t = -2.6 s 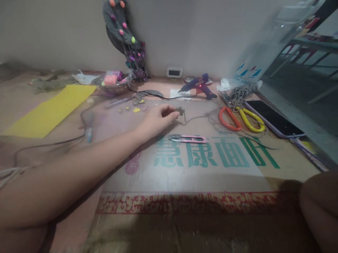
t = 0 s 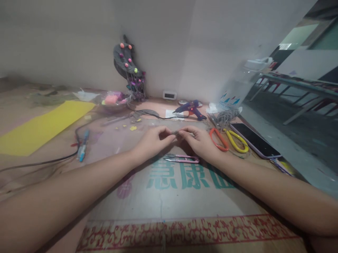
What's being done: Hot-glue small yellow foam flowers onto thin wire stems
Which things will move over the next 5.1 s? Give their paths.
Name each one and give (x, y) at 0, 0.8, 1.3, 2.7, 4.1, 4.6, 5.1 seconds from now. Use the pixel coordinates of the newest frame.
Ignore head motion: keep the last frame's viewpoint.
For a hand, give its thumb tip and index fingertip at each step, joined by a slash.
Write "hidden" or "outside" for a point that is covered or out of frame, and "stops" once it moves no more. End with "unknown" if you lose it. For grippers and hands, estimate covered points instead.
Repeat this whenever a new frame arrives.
pink thread snips: (182, 159) (182, 159) (171, 155) (184, 133) stops
thin grey twine stem: (182, 144) (178, 136) (185, 138) (181, 140) stops
right hand: (180, 131)/(177, 136) (181, 138)/(179, 142) (177, 156)/(175, 157) (182, 136)/(178, 130) (184, 133)/(178, 126) (183, 134)/(177, 128) (183, 134)/(177, 130)

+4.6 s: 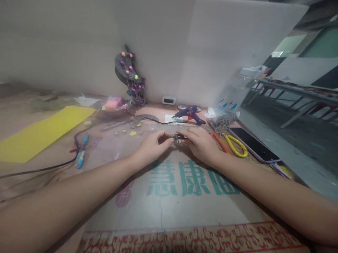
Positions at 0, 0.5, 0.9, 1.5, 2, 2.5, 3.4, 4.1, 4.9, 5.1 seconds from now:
left hand: (173, 139)/(171, 143) (174, 140)/(171, 144) (173, 140)/(172, 143) (174, 139)/(173, 142) (176, 143)/(174, 146) (176, 143)/(175, 148) (172, 136)/(173, 139) (173, 136)/(173, 141) (167, 137)/(173, 136) (169, 134)/(173, 135)
right hand: (183, 139)/(177, 133) (183, 139)/(177, 135) (184, 138)/(178, 132) (185, 134)/(180, 135) (180, 140)/(178, 143) (181, 139)/(179, 144) (183, 136)/(185, 143) (184, 137)/(179, 138) (181, 139)/(181, 143) (181, 139)/(180, 143)

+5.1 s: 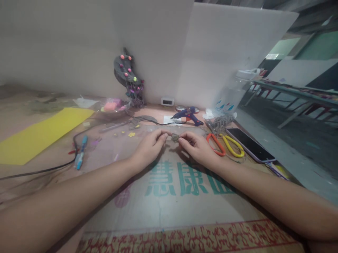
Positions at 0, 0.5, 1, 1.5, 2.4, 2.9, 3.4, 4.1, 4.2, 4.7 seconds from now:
small grey twine flower piece: (174, 137) (174, 141) (175, 137) (174, 137) (175, 140) (170, 132) (157, 131) (143, 131) stops
left hand: (167, 135)/(171, 136) (173, 144)/(171, 148) (173, 141)/(171, 143) (172, 140)/(170, 144) (174, 143)/(173, 142) (168, 133)/(168, 136) unknown
right hand: (179, 140)/(178, 144) (177, 141)/(177, 144) (182, 134)/(178, 139) (186, 131)/(185, 137) (178, 143)/(175, 144) (180, 136)/(177, 142) (177, 143)/(176, 148) (177, 141)/(179, 146) (177, 141)/(179, 146) (184, 136)/(183, 143)

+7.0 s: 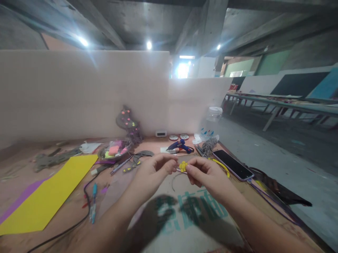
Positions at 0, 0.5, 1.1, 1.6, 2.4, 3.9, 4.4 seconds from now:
yellow foam flower: (183, 167) (182, 167) (156, 149) (151, 149) (146, 145) (163, 154) (163, 153)
blue hot glue gun: (180, 145) (180, 145) (180, 145) (180, 145) (183, 142) (199, 155) (195, 157)
left hand: (177, 161)/(179, 162) (179, 170)/(180, 175) (154, 152)/(153, 160) (149, 150)/(146, 159) (143, 148)/(140, 156) (158, 156)/(157, 164) (159, 156)/(157, 164)
right hand: (183, 166)/(186, 173) (183, 166)/(186, 174) (194, 176)/(190, 174) (187, 152)/(188, 143) (182, 147)/(183, 145) (186, 161)/(187, 160) (183, 162)/(184, 160)

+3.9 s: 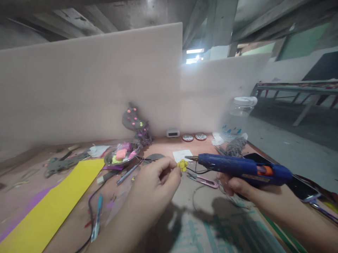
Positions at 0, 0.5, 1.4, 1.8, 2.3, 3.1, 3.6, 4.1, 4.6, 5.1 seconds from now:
blue hot glue gun: (242, 169) (239, 174) (236, 175) (238, 176) (239, 174) (241, 177) (240, 176) (241, 176) (242, 177) (250, 167)
right hand: (222, 180)/(218, 175) (217, 182)/(216, 176) (215, 183)/(210, 178) (215, 186)/(209, 175) (216, 185)/(210, 171) (217, 188)/(211, 172) (216, 189)/(211, 175) (218, 188)/(212, 174) (216, 188)/(210, 174) (233, 181)/(226, 184)

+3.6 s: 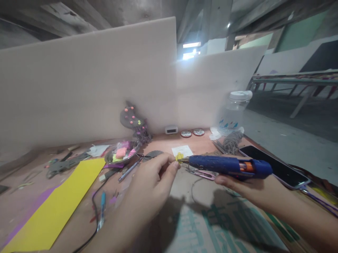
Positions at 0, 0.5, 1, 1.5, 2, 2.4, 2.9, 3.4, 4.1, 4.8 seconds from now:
yellow foam flower: (179, 157) (180, 158) (179, 157) (177, 156) (189, 183) (189, 188) (189, 186) (186, 183) (179, 176) (183, 180)
blue hot glue gun: (229, 166) (229, 166) (231, 167) (238, 157) (246, 130) (222, 142) (195, 139) (193, 144) stops
thin grey twine stem: (192, 186) (192, 186) (192, 186) (192, 186) (192, 186) (192, 186) (192, 186) (192, 186) (189, 198) (187, 188)
left hand: (176, 163)/(174, 175) (176, 164)/(176, 175) (175, 162)/(172, 176) (172, 160)/(169, 173) (184, 187)/(184, 196) (185, 190)/(187, 197) (185, 190)/(185, 196) (182, 186)/(183, 193) (177, 180)/(178, 186) (180, 184)/(181, 191)
right hand: (210, 179)/(206, 167) (211, 179)/(207, 166) (210, 179)/(206, 167) (225, 171)/(220, 175) (232, 136)/(226, 136) (214, 148)/(213, 141) (194, 145)/(195, 141) (201, 148)/(202, 139) (192, 197)/(191, 199) (190, 186)/(191, 190)

